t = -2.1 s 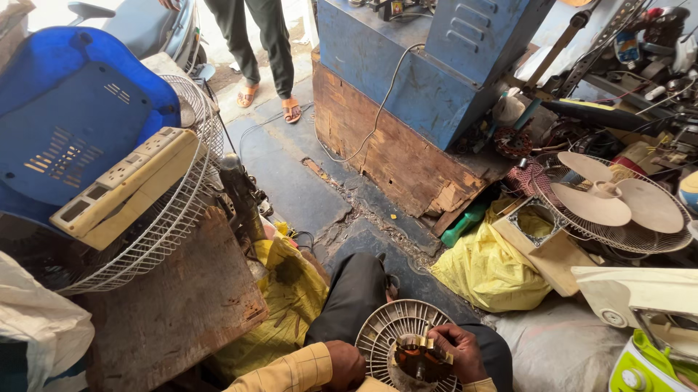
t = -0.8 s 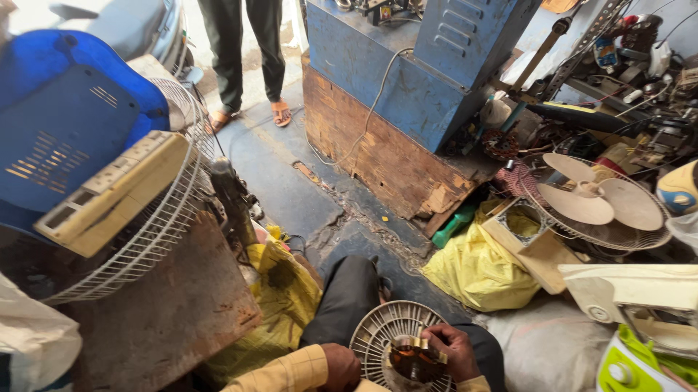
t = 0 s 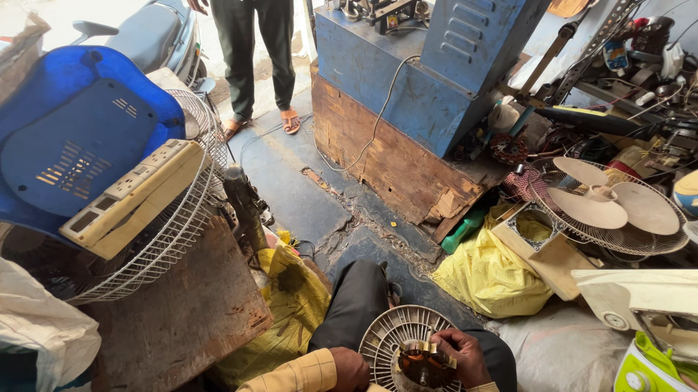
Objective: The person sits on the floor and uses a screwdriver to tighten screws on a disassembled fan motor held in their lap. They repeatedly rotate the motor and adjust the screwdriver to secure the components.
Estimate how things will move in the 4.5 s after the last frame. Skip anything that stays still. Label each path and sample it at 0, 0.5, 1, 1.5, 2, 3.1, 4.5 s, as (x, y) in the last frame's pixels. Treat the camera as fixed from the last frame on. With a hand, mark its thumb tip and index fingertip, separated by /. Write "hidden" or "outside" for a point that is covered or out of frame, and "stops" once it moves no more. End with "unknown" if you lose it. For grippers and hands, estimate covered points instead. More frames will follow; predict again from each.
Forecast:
left hand: (360, 391)/outside outside outside (378, 375)/(372, 378) (372, 385)/outside (418, 356)/(420, 351) (423, 359)/(433, 351)
right hand: (428, 329)/(424, 329) (427, 329)/(424, 331) (428, 330)/(425, 331) (425, 330)/(422, 331) (427, 332)/(423, 332) (440, 323)/(439, 318) (443, 352)/(444, 344)

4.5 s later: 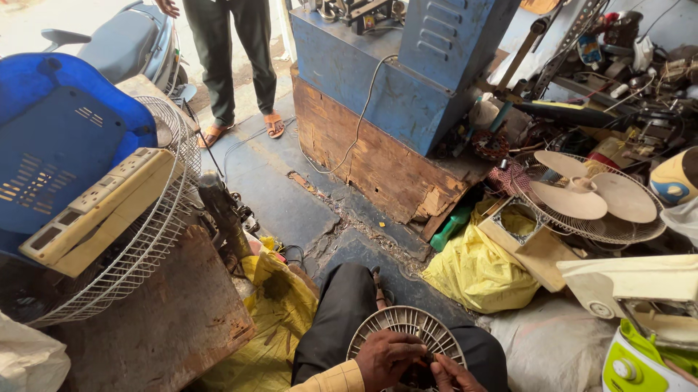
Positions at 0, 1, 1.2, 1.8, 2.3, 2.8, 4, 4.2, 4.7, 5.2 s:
fan motor with round white grille: (407, 359) (408, 359) (408, 359) (407, 360) (408, 361) (407, 363) (404, 367) (406, 367) (403, 370) (397, 377)
left hand: (414, 359)/(423, 350) (417, 362)/(425, 349) (415, 362)/(425, 348) (416, 362)/(425, 346) (415, 362)/(426, 347) (413, 361)/(425, 347) (408, 370)/(414, 357) (406, 353)/(409, 331) (400, 383)/(400, 373) (417, 357)/(417, 350)
right hand: (434, 351)/(435, 342) (429, 356)/(435, 340) (429, 356)/(434, 339) (426, 360)/(433, 340) (424, 365)/(432, 339) (429, 365)/(436, 348) (417, 330)/(417, 329) (420, 336)/(425, 333) (415, 337)/(419, 334) (433, 390)/outside

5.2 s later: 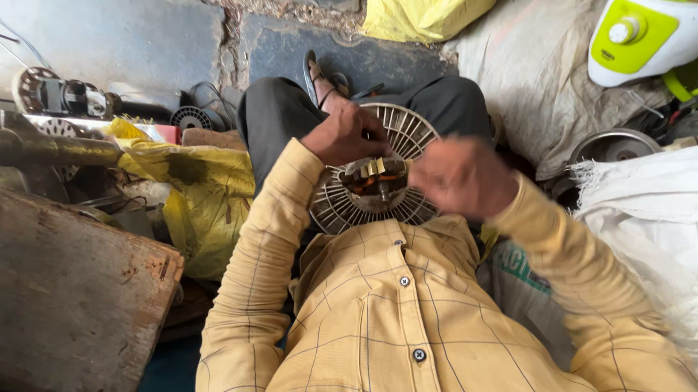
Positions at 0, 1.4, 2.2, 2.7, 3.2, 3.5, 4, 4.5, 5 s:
left hand: (386, 145)/(384, 138) outside unknown
right hand: (412, 175)/(428, 176) (426, 106)/(436, 77) (441, 113)/(451, 88) (431, 105)/(440, 78) (426, 104)/(436, 76) (428, 103)/(437, 76) (401, 171)/(407, 160) (387, 176)/(390, 164) (392, 144)/(373, 139)

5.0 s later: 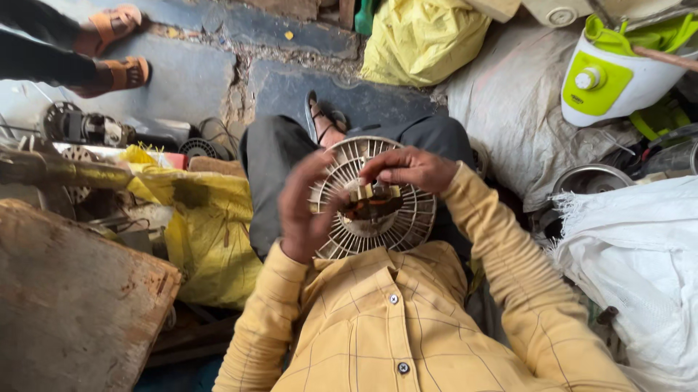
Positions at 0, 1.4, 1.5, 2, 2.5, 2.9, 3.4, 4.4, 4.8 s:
left hand: (342, 189)/(332, 166) (377, 219)/(375, 211) (369, 211)/(363, 206) (371, 175)/(370, 171) (384, 168)/(371, 164) (376, 218)/(379, 210) (386, 173)/(382, 166) (359, 193)/(356, 188) (395, 220)/(392, 203)
right hand: (384, 175)/(367, 170) (379, 167)/(379, 165) (373, 142)/(373, 140) (398, 246)/(408, 245) (413, 122)/(423, 122) (402, 222)/(398, 216) (414, 168)/(423, 166) (387, 133)/(392, 132) (400, 170)/(393, 160)

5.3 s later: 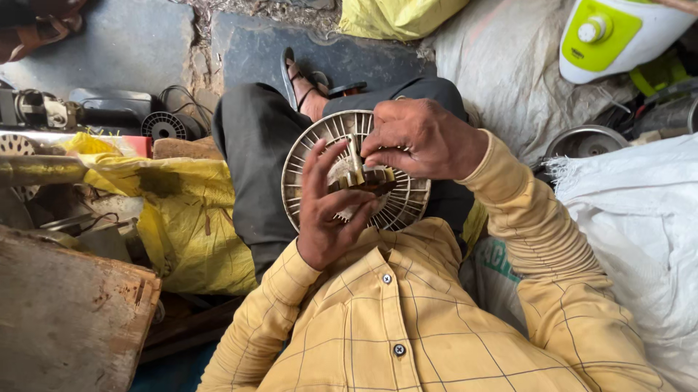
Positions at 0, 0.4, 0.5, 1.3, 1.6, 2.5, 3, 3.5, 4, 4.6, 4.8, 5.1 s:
left hand: (370, 206)/(366, 199) (338, 164)/(332, 155) (363, 152)/(353, 145) (377, 146)/(365, 140) (367, 153)/(366, 143) (370, 196)/(375, 182) (378, 137)/(371, 127) (361, 204)/(358, 198) (368, 149)/(365, 145) (380, 144)/(374, 133) (369, 165)/(366, 156) (360, 196)/(358, 194)
right hand: (370, 169)/(365, 152) (367, 111)/(374, 105) (381, 102)/(389, 100) (399, 89)/(406, 87) (397, 216)/(409, 219) (392, 201)/(399, 200) (409, 121)/(417, 116) (364, 126)/(366, 121) (392, 230)/(398, 221) (401, 160)/(412, 159) (400, 224)/(408, 226) (362, 112)/(366, 109)

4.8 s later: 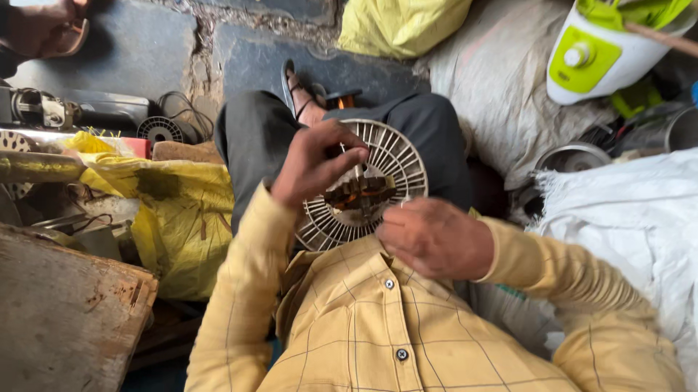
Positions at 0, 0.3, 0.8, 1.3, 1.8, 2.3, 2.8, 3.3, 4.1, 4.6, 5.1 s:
left hand: (367, 174)/(364, 165) (358, 204)/(357, 201) (365, 163)/(368, 157) (372, 155)/(361, 149) (365, 219)/(364, 213) (368, 161)/(368, 153) (372, 155)/(360, 150) (367, 212)/(372, 203) (357, 186)/(357, 175) (366, 158)/(368, 153) (357, 170)/(349, 167)
right hand: (397, 232)/(405, 234) (362, 123)/(365, 120) (398, 228)/(407, 233) (398, 105)/(406, 104) (367, 157)/(365, 153) (390, 230)/(396, 225) (394, 101)/(398, 99) (377, 178)/(373, 172) (371, 111)/(374, 109) (390, 234)/(394, 230) (385, 101)/(388, 100)

